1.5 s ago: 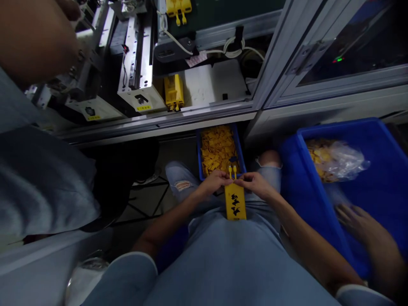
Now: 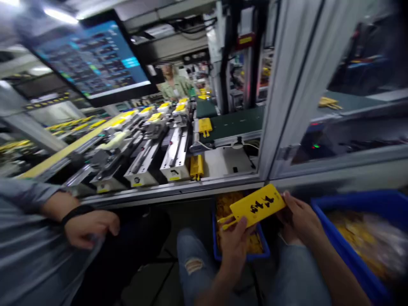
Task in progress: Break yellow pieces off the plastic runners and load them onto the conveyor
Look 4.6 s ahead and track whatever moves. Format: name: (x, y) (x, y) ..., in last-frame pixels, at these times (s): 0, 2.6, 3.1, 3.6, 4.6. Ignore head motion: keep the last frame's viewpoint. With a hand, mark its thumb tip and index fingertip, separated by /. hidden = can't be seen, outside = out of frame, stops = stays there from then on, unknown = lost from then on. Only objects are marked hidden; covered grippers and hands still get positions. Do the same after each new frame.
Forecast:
yellow printed plastic tag: (256, 206) (196, 170) stops
yellow printed plastic tag: (205, 126) hidden hidden (258, 298) outside
small yellow plastic clip: hidden hidden hidden (271, 237) (264, 268)

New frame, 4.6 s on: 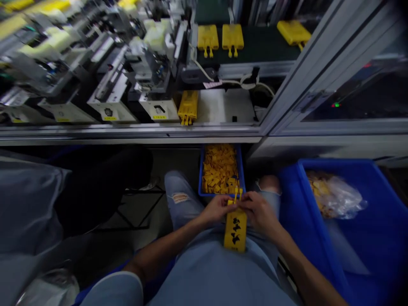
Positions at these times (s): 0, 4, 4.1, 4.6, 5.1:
yellow printed plastic tag: (236, 228) (183, 101) stops
yellow printed plastic tag: (232, 37) (256, 37) (277, 38) (242, 230) (234, 233)
small yellow plastic clip: hidden (253, 185) (263, 177) (258, 179) (236, 201)
left hand: (239, 209)/(240, 206) (245, 80)/(250, 71) (247, 85)/(257, 76) (235, 193)/(232, 193) (238, 198)/(235, 206)
right hand: (242, 205)/(235, 206) (254, 184)/(252, 181) (262, 179)/(259, 177) (259, 178)/(258, 173) (236, 203)/(236, 202)

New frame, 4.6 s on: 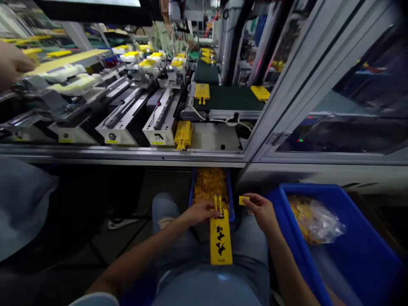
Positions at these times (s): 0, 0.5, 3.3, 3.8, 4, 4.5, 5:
yellow printed plastic tag: (221, 238) (207, 241) hidden hidden hidden hidden hidden
yellow printed plastic tag: (202, 92) (202, 92) (200, 91) (230, 103) (227, 148) (209, 241) (213, 251)
small yellow plastic clip: (244, 201) (225, 224) hidden hidden hidden hidden hidden
small yellow plastic clip: hidden hidden hidden hidden hidden (233, 194) (219, 225)
left hand: (223, 213)/(221, 215) (226, 220)/(224, 229) (221, 108)/(206, 105) (225, 112)/(226, 108) (219, 138)/(215, 134) (215, 221)/(211, 222) (217, 216)/(218, 227)
right hand: (244, 199)/(244, 195) (225, 226)/(225, 225) unknown

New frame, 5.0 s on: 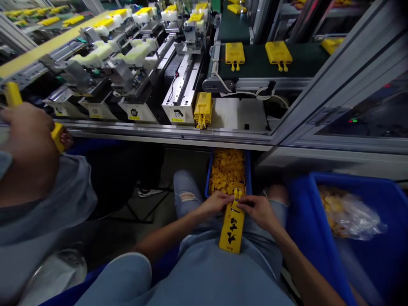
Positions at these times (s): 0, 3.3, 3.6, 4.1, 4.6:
yellow printed plastic tag: (232, 228) (198, 103) stops
yellow printed plastic tag: (279, 53) (276, 73) (247, 159) (241, 224) (241, 225)
small yellow plastic clip: hidden hidden (250, 178) (252, 195) (241, 204)
left hand: (236, 197)/(235, 207) (268, 83)/(270, 79) (245, 142)/(239, 140) (242, 202)/(240, 205) (241, 201)/(240, 206)
right hand: (238, 204)/(237, 203) (222, 185)/(223, 183) (249, 178)/(247, 178) (252, 195)/(253, 193) (243, 205)/(242, 204)

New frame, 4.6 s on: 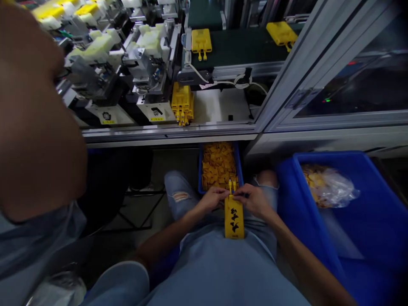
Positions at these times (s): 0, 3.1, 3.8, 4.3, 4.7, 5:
yellow printed plastic tag: (234, 217) hidden (199, 111) stops
yellow printed plastic tag: (201, 40) (217, 54) (216, 176) (209, 196) (225, 223) (226, 221)
small yellow plastic clip: hidden hidden hidden (228, 172) (226, 192) (225, 195)
left hand: (232, 193)/(232, 198) (236, 84)/(233, 70) (219, 173)/(215, 158) (192, 159)/(191, 162) (225, 193)/(224, 200) (226, 192)/(226, 200)

